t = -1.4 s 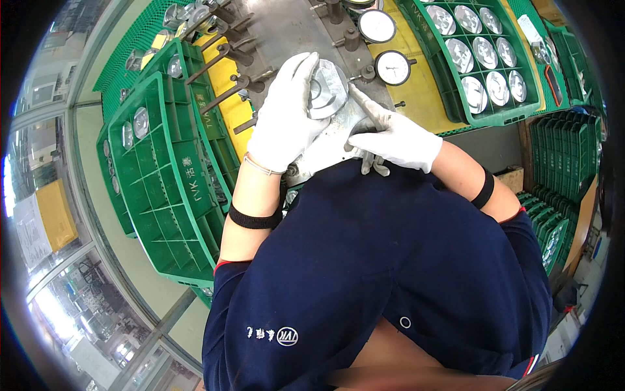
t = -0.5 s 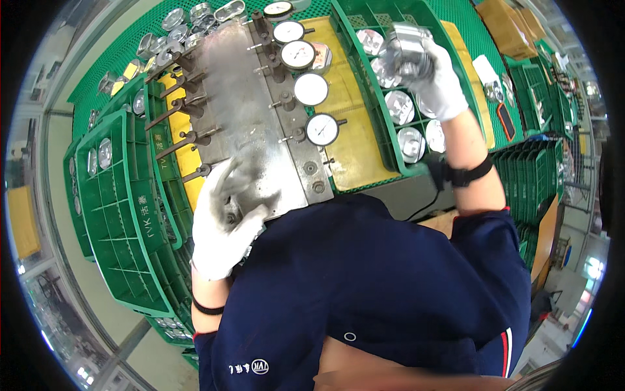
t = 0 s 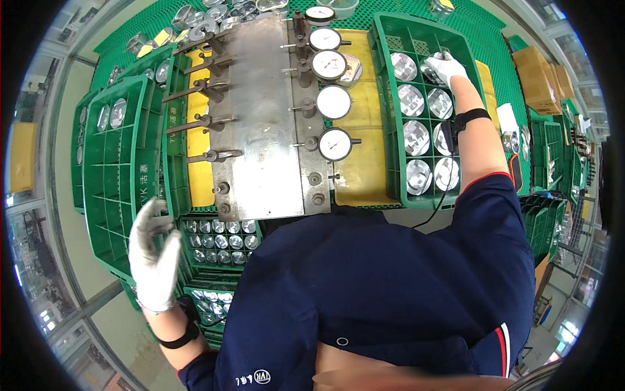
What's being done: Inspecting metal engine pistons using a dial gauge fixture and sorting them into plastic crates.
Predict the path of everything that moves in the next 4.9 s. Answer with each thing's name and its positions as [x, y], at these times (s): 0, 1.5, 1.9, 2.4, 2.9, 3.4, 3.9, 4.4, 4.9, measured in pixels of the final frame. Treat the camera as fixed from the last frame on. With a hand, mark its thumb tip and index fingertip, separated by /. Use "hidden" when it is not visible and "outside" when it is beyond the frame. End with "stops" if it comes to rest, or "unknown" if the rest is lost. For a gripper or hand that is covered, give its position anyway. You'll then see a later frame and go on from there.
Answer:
silver engine piston: [118, 112] [113, 97] [99, 133] [259, 174] [265, 151] [269, 145] [427, 98] [457, 68] [451, 79]
left hand: [175, 237]/[154, 202] [121, 96]/[117, 82] [100, 153]/[91, 102] [252, 197]/[269, 156] [267, 166]/[263, 121] [267, 160]/[262, 115] [244, 185]/[226, 148] [193, 238]/[168, 216] [82, 179]/[68, 166]
right hand: [426, 60]/[439, 52] [394, 236]/[401, 217] [346, 195]/[347, 168] [308, 192]/[297, 170] [281, 205]/[298, 154] [284, 201]/[299, 154] [446, 94]/[432, 71] [443, 70]/[463, 58] [490, 99]/[485, 93]

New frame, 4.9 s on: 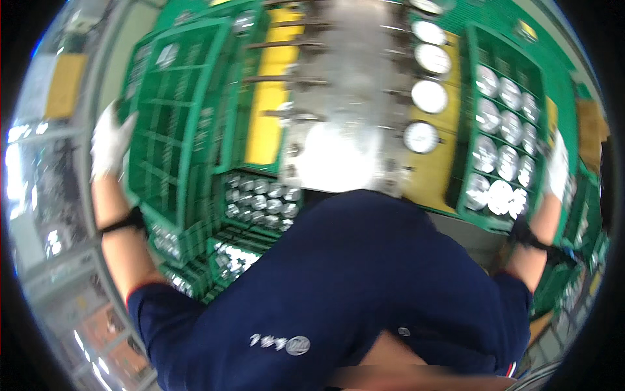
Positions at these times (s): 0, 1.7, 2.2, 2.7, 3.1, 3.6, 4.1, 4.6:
silver engine piston: [167, 56] [156, 155] [335, 162] [354, 125] [354, 119] [400, 167] [535, 66] [522, 78]
green plastic divided crate: [176, 122] [176, 122] [176, 122] [176, 122] [176, 122] [176, 122] [172, 118] [167, 113]
left hand: [132, 114]/[118, 99] [151, 174]/[157, 136] [324, 180]/[324, 118] [349, 143]/[359, 95] [347, 137]/[357, 89] [367, 189]/[390, 130] [185, 199]/[161, 200] [179, 179]/[164, 193]
right hand: [553, 136]/[550, 129] [438, 170]/[430, 141] [389, 170]/[382, 141] [356, 179]/[377, 143] [359, 173]/[376, 138] [426, 157]/[395, 142] [522, 66]/[540, 53] [539, 91]/[539, 75]

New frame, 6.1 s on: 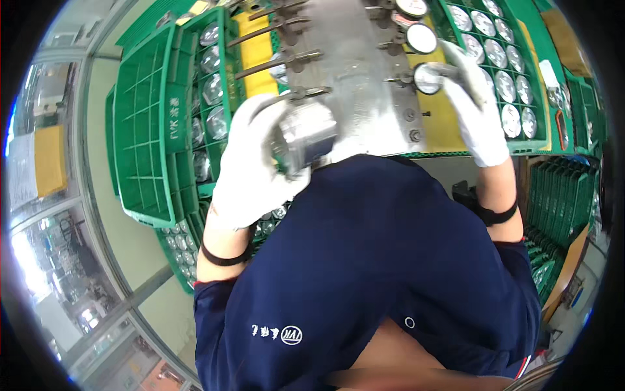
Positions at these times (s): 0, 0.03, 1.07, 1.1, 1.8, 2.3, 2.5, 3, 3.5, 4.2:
silver engine piston: [306, 135] [322, 130] [358, 79] [358, 79] [357, 79] [390, 114] [458, 56] outside stops
left hand: [292, 156]/[279, 101] [306, 152]/[304, 96] [361, 99]/[355, 49] [361, 99]/[355, 49] [359, 98]/[353, 49] [398, 132]/[392, 61] [377, 115]/[377, 52] [267, 191]/[236, 171] [226, 122]/[208, 110] [222, 116]/[209, 88]
right hand: [449, 84]/[449, 47] [441, 88]/[440, 50] [382, 138]/[385, 93] [382, 138]/[385, 93] [380, 137]/[384, 92] [410, 113]/[377, 94] [481, 47]/[450, 43] outside [516, 20]/[509, 14] [494, 108]/[491, 93]

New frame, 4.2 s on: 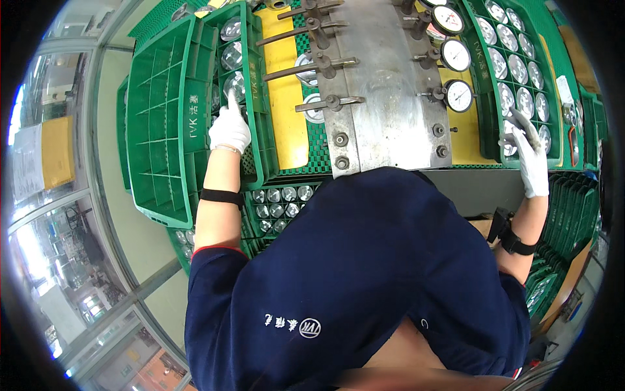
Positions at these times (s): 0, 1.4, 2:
silver engine piston: [235, 119] [409, 119] hidden
left hand: [241, 120]/[228, 90] [397, 136]/[399, 85] unknown
right hand: [515, 128]/[512, 112] [422, 162]/[418, 121] [410, 157]/[414, 105]

